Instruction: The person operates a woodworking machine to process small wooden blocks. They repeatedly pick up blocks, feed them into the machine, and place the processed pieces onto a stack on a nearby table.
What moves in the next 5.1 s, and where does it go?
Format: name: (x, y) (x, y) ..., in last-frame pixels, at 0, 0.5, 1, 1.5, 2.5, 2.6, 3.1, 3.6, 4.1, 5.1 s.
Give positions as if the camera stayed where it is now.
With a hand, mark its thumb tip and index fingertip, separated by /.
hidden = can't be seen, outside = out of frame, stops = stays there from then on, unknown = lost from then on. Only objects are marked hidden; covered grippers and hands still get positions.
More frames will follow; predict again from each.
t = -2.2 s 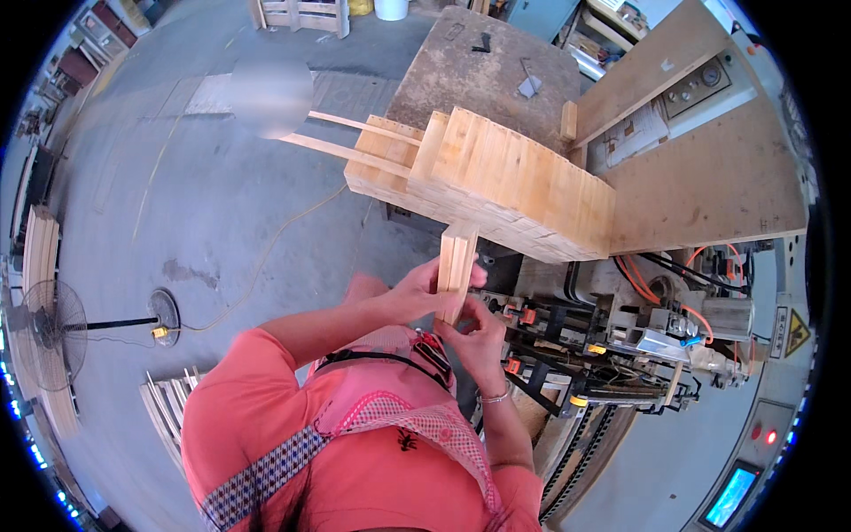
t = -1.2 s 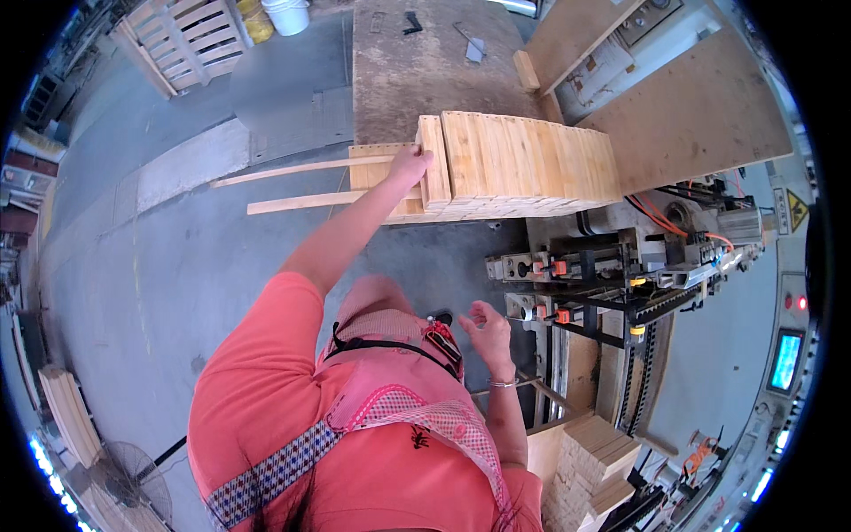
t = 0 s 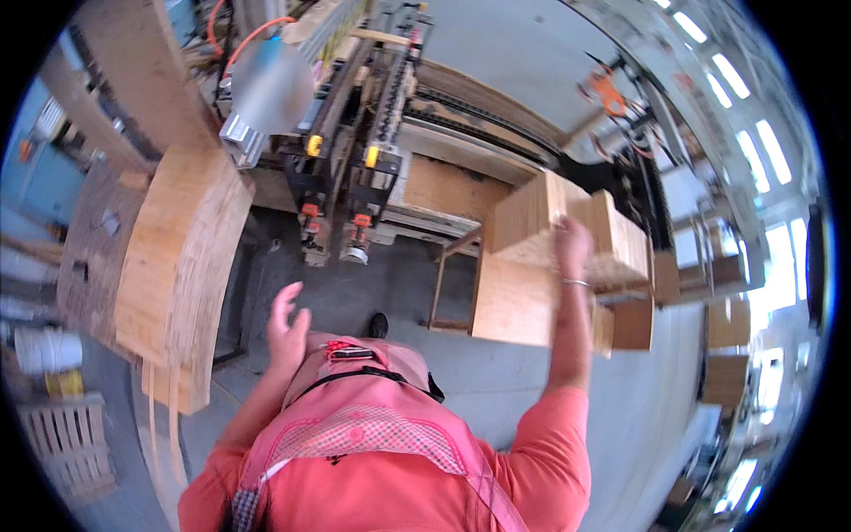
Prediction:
small wooden block: (557, 202) (561, 174) (564, 147) (398, 44) (382, 45) stops
left hand: (305, 313)/(296, 286) (395, 254)/(394, 241) (411, 180)/(414, 170) (392, 144)/(382, 123) (386, 152)/(373, 141) (385, 155)/(372, 144) (387, 149)/(375, 140) (389, 140)/(375, 135) (388, 164)/(375, 150) (386, 163)/(375, 152)
right hand: (563, 226)/(562, 225) (577, 225)/(581, 228) (569, 166)/(577, 167) (413, 56)/(420, 50) (388, 51)/(394, 46) stops

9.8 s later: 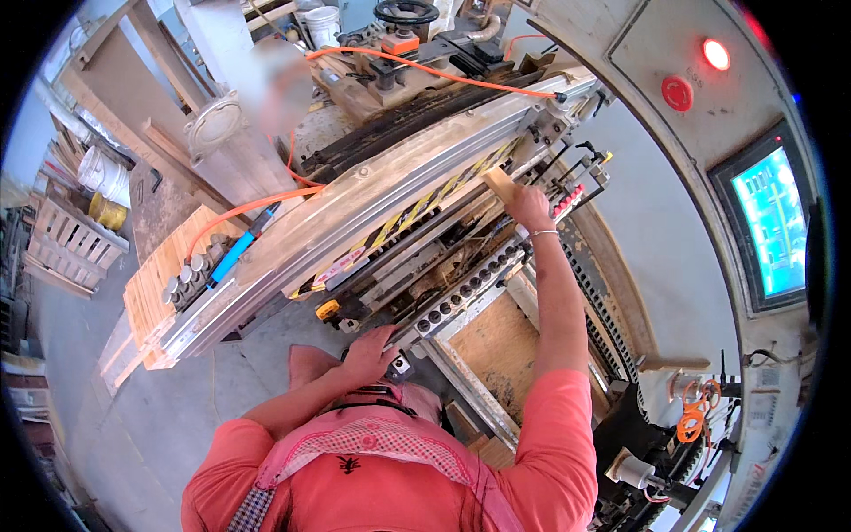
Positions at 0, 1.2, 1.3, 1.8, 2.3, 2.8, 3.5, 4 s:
small wooden block: (504, 188) (514, 183) (512, 193) (517, 189) (503, 186) (473, 197) (318, 291) hidden
small wooden block: hidden hidden hidden (484, 258) (375, 339) (188, 385) (131, 322) (135, 319)
left hand: (396, 349)/(396, 328) (484, 237)/(481, 228) (487, 228)/(487, 224) (470, 269)/(477, 265) (364, 355)/(368, 347) (221, 368)/(219, 354) (145, 307)/(148, 303) (134, 277)/(144, 274)
right hand: (511, 204)/(518, 198) (517, 208)/(527, 203) (519, 223)/(531, 214) (517, 219)/(533, 214) (502, 210)/(517, 205) (495, 205)/(505, 187) (282, 395)/(279, 386) (169, 363)/(173, 360)

